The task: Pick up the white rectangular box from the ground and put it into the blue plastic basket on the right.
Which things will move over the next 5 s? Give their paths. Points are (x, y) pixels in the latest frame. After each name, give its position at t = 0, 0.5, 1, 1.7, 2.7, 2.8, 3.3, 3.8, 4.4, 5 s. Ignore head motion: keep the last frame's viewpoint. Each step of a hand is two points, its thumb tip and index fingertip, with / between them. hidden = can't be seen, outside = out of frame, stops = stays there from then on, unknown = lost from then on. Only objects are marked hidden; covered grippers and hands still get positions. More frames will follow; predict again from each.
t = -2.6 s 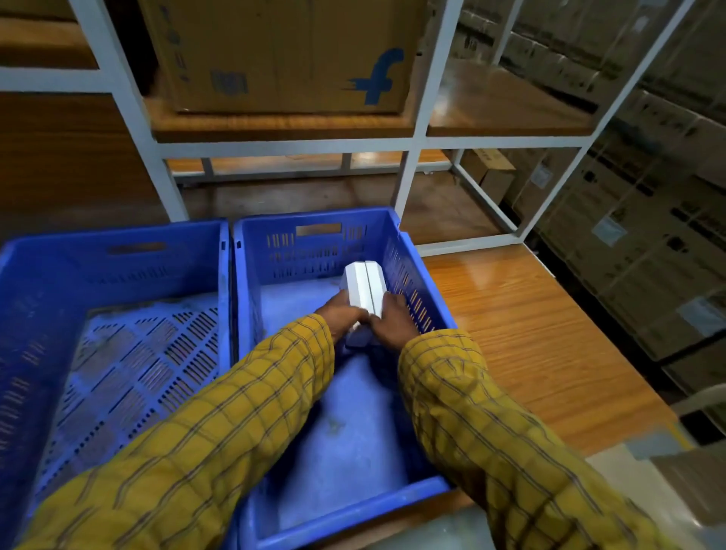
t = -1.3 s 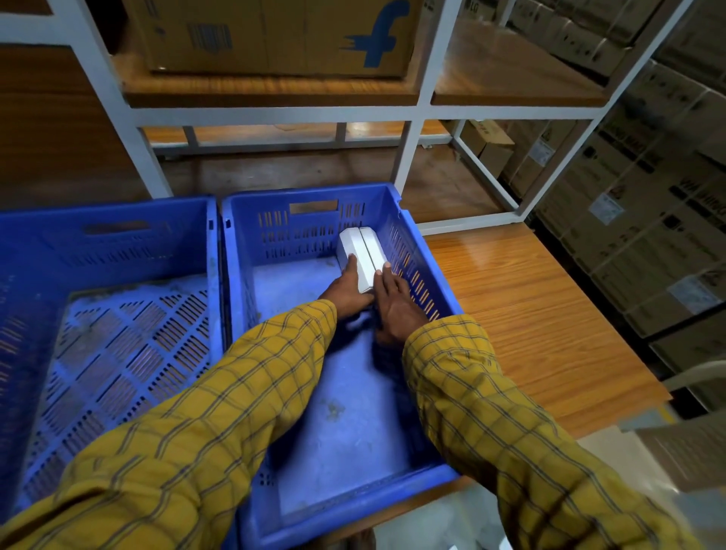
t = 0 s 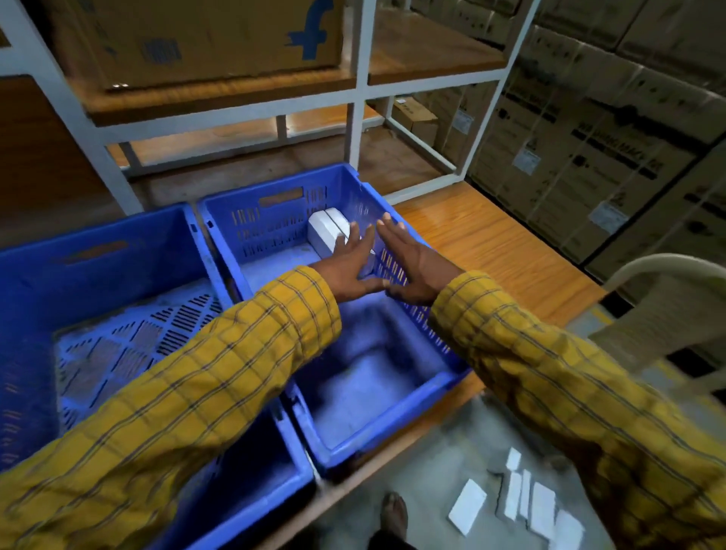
pair of white rectangular boxes: (515, 494) (515, 494) (515, 494) (515, 494) (515, 494) (515, 494) (516, 493) (553, 497) (631, 481) (715, 461)
left hand: (387, 282)/(367, 224) (524, 381)/(541, 300) outside/(629, 498) outside/(577, 517) (523, 514)/(517, 494) (521, 512)/(515, 494) (520, 506)/(511, 495) (559, 501)/(548, 487) (645, 501)/(624, 461) outside/(707, 438)
right hand: (382, 288)/(386, 223) (513, 392)/(564, 322) outside outside (528, 529)/(546, 517) (526, 523)/(541, 512) (520, 506)/(529, 503) (559, 503)/(569, 503) (644, 507)/(663, 490) outside

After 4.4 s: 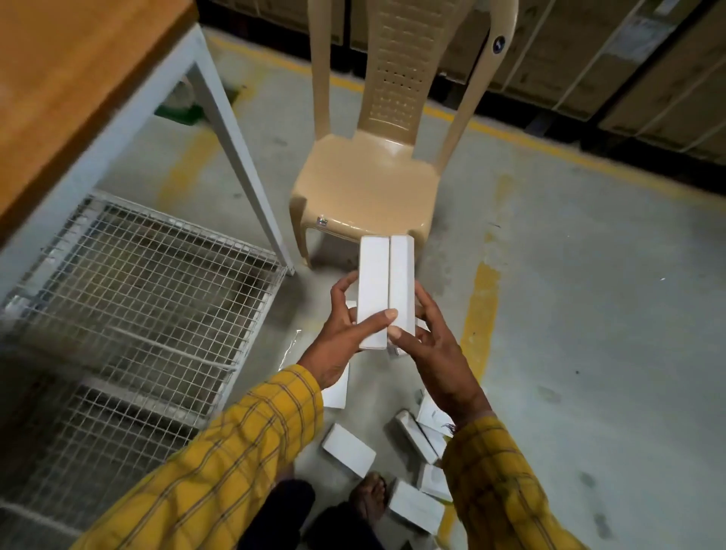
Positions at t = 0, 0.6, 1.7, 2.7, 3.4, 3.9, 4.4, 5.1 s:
pair of white rectangular boxes: (386, 293) (352, 229) hidden outside outside outside outside outside
left hand: (393, 316)/(364, 275) (378, 290)/(276, 195) unknown
right hand: (388, 329)/(411, 283) (367, 359)/(406, 210) unknown

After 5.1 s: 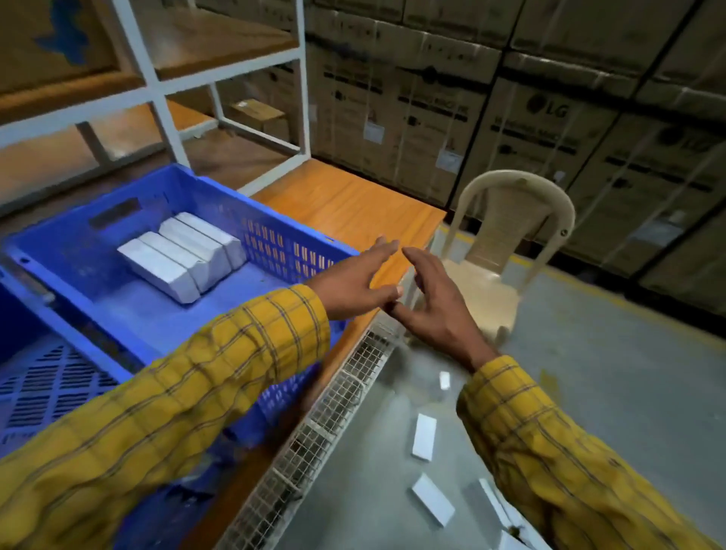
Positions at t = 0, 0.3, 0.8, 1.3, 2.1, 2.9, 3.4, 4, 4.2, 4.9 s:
white box with center seam: hidden (484, 408) (484, 408) (484, 408) (484, 408) (480, 403) (480, 397) (474, 396) (484, 386) (545, 325)
white rectangular box: hidden (504, 421) (504, 421) (504, 421) (504, 421) (504, 421) (505, 412) (497, 412) (506, 400) (557, 333)
left hand: (395, 287)/(392, 237) (498, 338)/(487, 296) (510, 420)/(491, 395) (507, 438)/(493, 418) (489, 420)/(484, 408) (472, 419)/(467, 412) (484, 401)/(473, 391) (475, 398)/(468, 389) (486, 389)/(479, 381) (556, 339)/(537, 321)
right hand: (385, 298)/(404, 251) (510, 359)/(532, 323) (609, 486)/(621, 461) (562, 506)/(578, 492) (498, 441)/(509, 433) (476, 420)/(484, 402) (490, 403)/(484, 410) (498, 410)/(497, 407) (514, 404)/(505, 401) (556, 343)/(564, 330)

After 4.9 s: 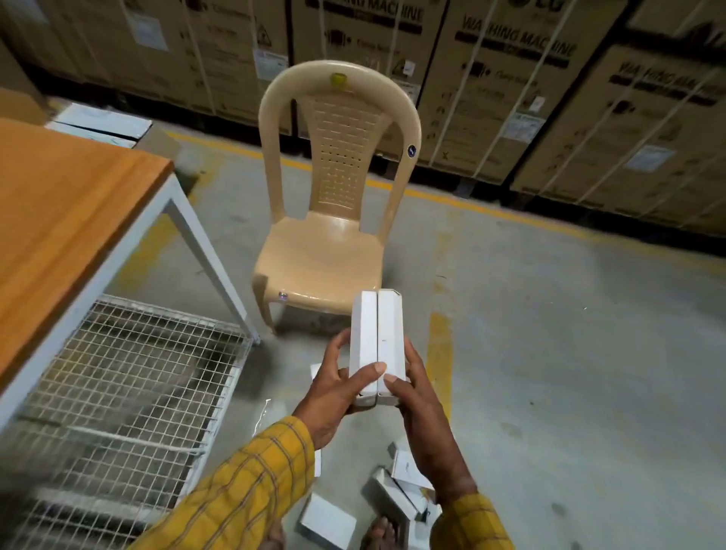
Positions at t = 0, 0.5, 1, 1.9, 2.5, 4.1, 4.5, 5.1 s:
white box with center seam: (364, 346) (285, 434) hidden hidden hidden hidden hidden hidden
white rectangular box: (391, 346) (357, 422) hidden hidden hidden hidden hidden outside
left hand: (385, 368)/(360, 332) (350, 504)/(264, 368) unknown
right hand: (385, 375)/(400, 339) outside/(378, 408) unknown

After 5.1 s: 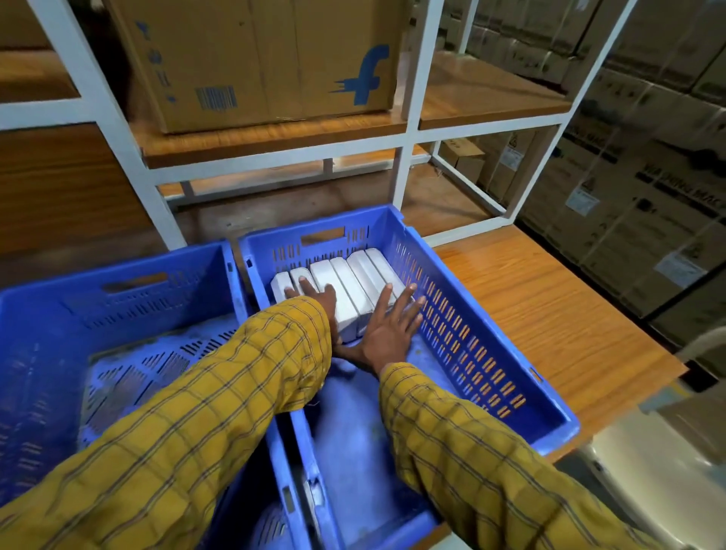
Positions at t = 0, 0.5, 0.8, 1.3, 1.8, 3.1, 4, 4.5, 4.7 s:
left hand: (335, 343)/(326, 283) (344, 346)/(333, 283) (362, 334)/(336, 283) (480, 402)/(489, 312) outside outside outside outside outside
right hand: (328, 344)/(395, 287) (328, 336)/(390, 291) (341, 357)/(391, 279) (472, 441)/(553, 333) outside outside outside outside outside

